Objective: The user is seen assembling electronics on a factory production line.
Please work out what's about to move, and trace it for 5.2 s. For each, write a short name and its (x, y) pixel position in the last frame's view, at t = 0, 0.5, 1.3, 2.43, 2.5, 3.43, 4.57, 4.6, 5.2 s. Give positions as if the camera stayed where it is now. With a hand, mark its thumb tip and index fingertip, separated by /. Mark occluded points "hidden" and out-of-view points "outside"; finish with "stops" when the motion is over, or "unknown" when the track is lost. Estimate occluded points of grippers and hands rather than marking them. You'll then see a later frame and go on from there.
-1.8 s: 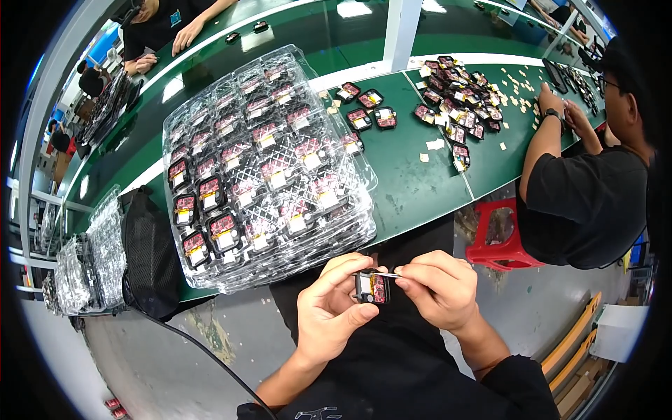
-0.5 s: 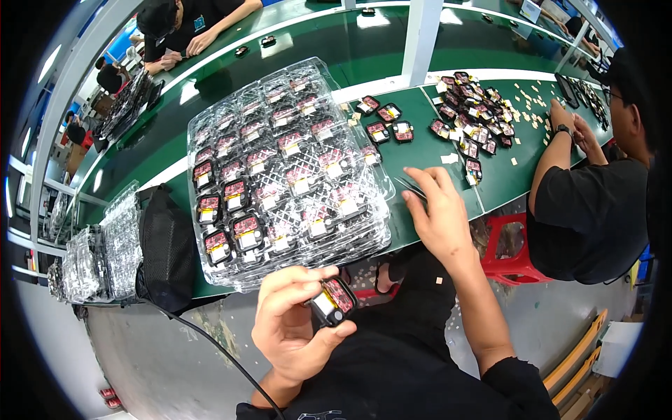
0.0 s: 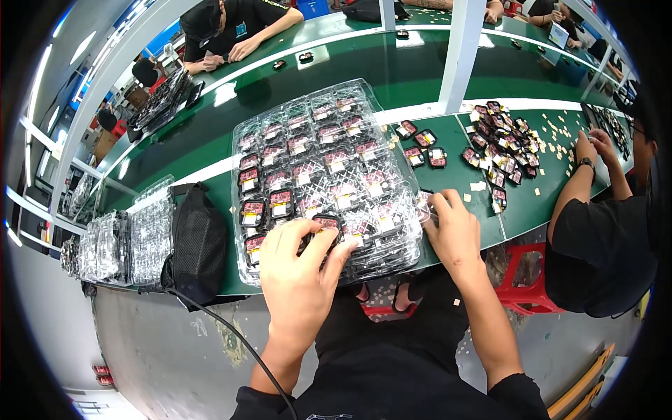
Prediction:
metal tweezers: (432, 211) (449, 236) (439, 295) (420, 297) stops
black watch case with red circuit board: (424, 206) (444, 213) (400, 292) (406, 299) stops
left hand: (343, 246)/(330, 231) (381, 300)/(374, 283) (380, 303)/(397, 271) (408, 324)/(394, 284) (408, 323)/(394, 284) (405, 322)/(386, 289) (408, 321)/(393, 288) stops
right hand: (423, 215)/(431, 202) (443, 233)/(454, 217) (428, 313)/(442, 287) (425, 303)/(431, 296) (424, 304)/(430, 296) (427, 310)/(425, 298) (428, 306)/(430, 299) stops

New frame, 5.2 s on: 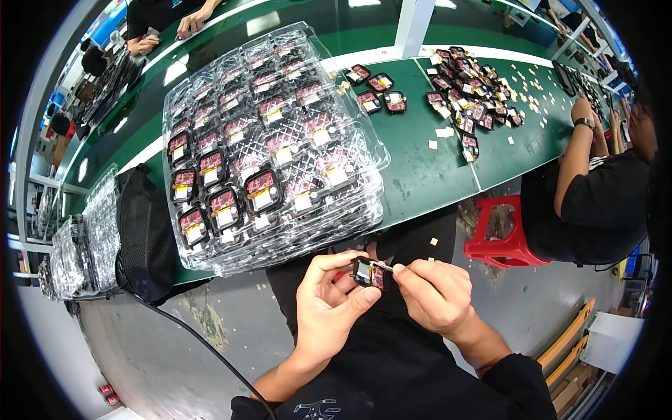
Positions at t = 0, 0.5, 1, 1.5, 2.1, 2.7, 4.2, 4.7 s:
metal tweezers: (387, 268) (391, 269) (390, 269) (429, 220) (407, 133) (421, 179) (393, 268) (391, 267)
black watch case with red circuit board: (369, 273) (370, 274) (375, 274) (357, 292) (234, 150) (250, 139) (249, 145) (249, 145)
black watch case with red circuit board: (395, 101) (395, 101) (395, 101) (395, 101) (400, 117) (415, 163) (378, 278) (376, 276)
left hand: (379, 293)/(355, 256) (379, 296)/(354, 258) (384, 297)/(360, 259) (366, 318)/(334, 276) (252, 164)/(232, 140) (266, 164)/(261, 141) (383, 307)/(367, 254) (383, 304)/(365, 253)
right hand: (403, 275)/(400, 269) (400, 275)/(404, 270) (399, 277)/(403, 270) (427, 226)/(430, 214) (399, 141)/(409, 126) (415, 179)/(426, 172) (399, 274)/(405, 261) (396, 272)/(403, 261)

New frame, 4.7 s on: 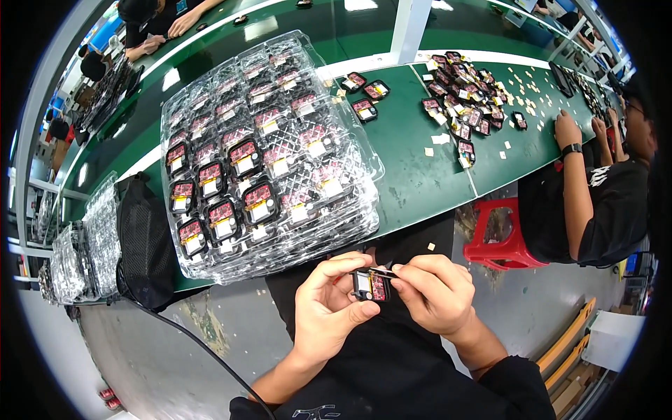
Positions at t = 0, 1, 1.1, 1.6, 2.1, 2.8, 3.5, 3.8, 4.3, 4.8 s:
metal tweezers: (387, 274) (387, 275) (386, 277) (388, 280) (388, 279) (388, 278) (383, 277) (417, 240) (414, 145) (386, 141)
black watch case with red circuit board: (371, 286) (371, 285) (370, 285) (373, 291) (370, 288) (369, 289) (370, 286) (295, 299) (173, 134) (175, 120)
black watch case with red circuit board: (364, 110) (364, 110) (364, 110) (364, 110) (364, 110) (364, 110) (364, 110) (364, 110) (364, 110) (377, 125)
left hand: (380, 312)/(361, 261) (382, 311)/(363, 261) (382, 311)/(364, 261) (381, 316)/(365, 263) (379, 312)/(363, 261) (380, 313)/(366, 261) (381, 310)/(363, 260) (325, 325)/(281, 271) (180, 132)/(168, 128) (193, 140)/(180, 129)
right hand: (392, 279)/(399, 268) (391, 282)/(399, 274) (392, 281)/(399, 276) (394, 283)/(398, 276) (395, 281)/(403, 276) (395, 283)/(403, 277) (390, 282)/(395, 274) (418, 244)/(424, 235) (419, 151)/(422, 141) (372, 149)/(383, 128)

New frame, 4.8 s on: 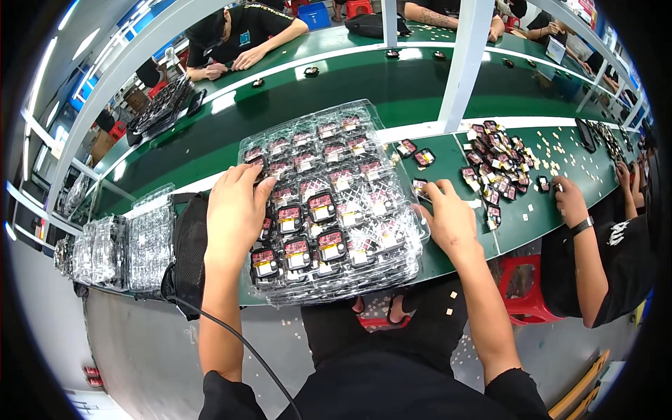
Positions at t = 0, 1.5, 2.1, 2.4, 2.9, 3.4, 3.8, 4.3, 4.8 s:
metal tweezers: (426, 202) (423, 318) (420, 317) stops
black watch case with red circuit board: (421, 189) (399, 311) (402, 313) (401, 314) (404, 317) (399, 316) (397, 315) (399, 320) (401, 320)
left hand: (267, 180)/(254, 167) (390, 338)/(387, 294) (402, 341)/(394, 297) (402, 342)/(394, 300) (408, 342)/(397, 304) (402, 339)/(384, 301) (399, 336)/(380, 299) (401, 340)/(383, 303) (403, 342)/(385, 305)
right hand: (414, 207)/(425, 190) (424, 325)/(428, 308) (422, 322)/(424, 309) (420, 320)/(422, 310) (421, 322)/(421, 314) stops

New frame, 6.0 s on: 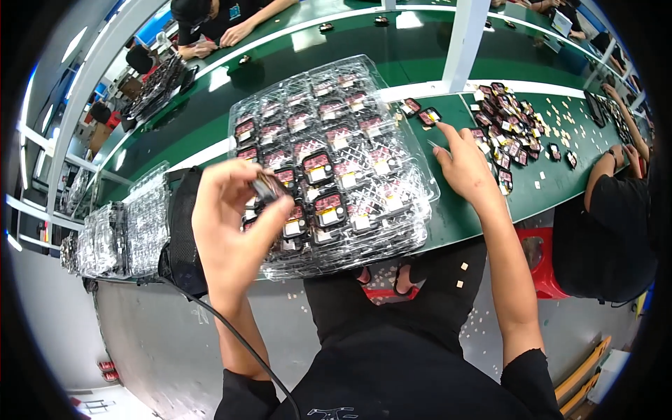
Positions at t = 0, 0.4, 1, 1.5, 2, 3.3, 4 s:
metal tweezers: (440, 149) (429, 145) (470, 197) (475, 319) (442, 302) (416, 290) (414, 292)
black watch case with red circuit board: (268, 188) (234, 116) (240, 116) stops
black watch case with red circuit board: (428, 117) (433, 137) (467, 179) (447, 297) (406, 292) (405, 296) (402, 299)
left hand: (284, 200)/(249, 173) (247, 112)/(238, 115) (246, 121)/(234, 104) (412, 347)/(414, 285) (395, 330)/(387, 272) (408, 328)/(396, 275) (408, 327)/(397, 274)
right hand: (440, 147)/(441, 127) (423, 151)/(434, 139) (458, 200)/(470, 176) (430, 328)/(455, 278) (416, 320)/(438, 277) (423, 298)/(426, 282) (420, 298)/(422, 285)

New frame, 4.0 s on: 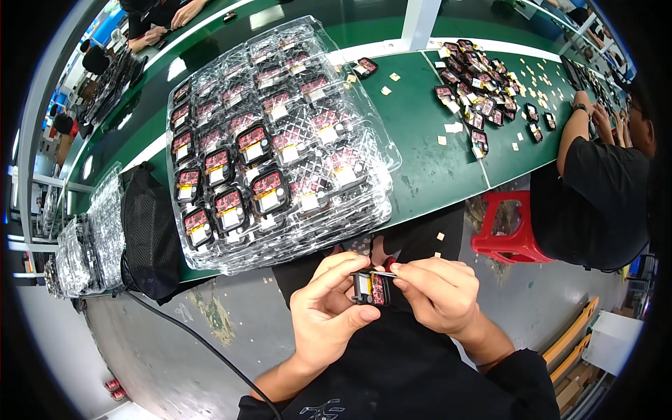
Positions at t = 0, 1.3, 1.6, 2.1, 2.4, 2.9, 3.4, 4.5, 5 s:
metal tweezers: (387, 274) (403, 130) (361, 90) (398, 99) (465, 204) (416, 263) (393, 259) (391, 261) (386, 264)
black watch case with red circuit board: (371, 289) (322, 172) (307, 170) (312, 174) stops
black watch case with red circuit board: (364, 67) (364, 67) (367, 64) (397, 106) (438, 192) (397, 267) (384, 277) (378, 279) (371, 283)
left hand: (383, 317)/(364, 256) (342, 198)/(326, 167) (322, 198)/(315, 181) (323, 211)/(319, 186) (394, 284)/(385, 259) (402, 278)/(382, 251) (371, 307)/(355, 244) (369, 306)/(357, 248) (371, 307)/(357, 250)
right hand: (395, 280)/(396, 267) (409, 135)/(410, 125) (362, 87)/(364, 69) (391, 117)/(405, 99) (415, 218)/(444, 174) (384, 295)/(398, 254) (407, 266)/(405, 251) (395, 266)/(403, 256) (395, 268)/(403, 260)

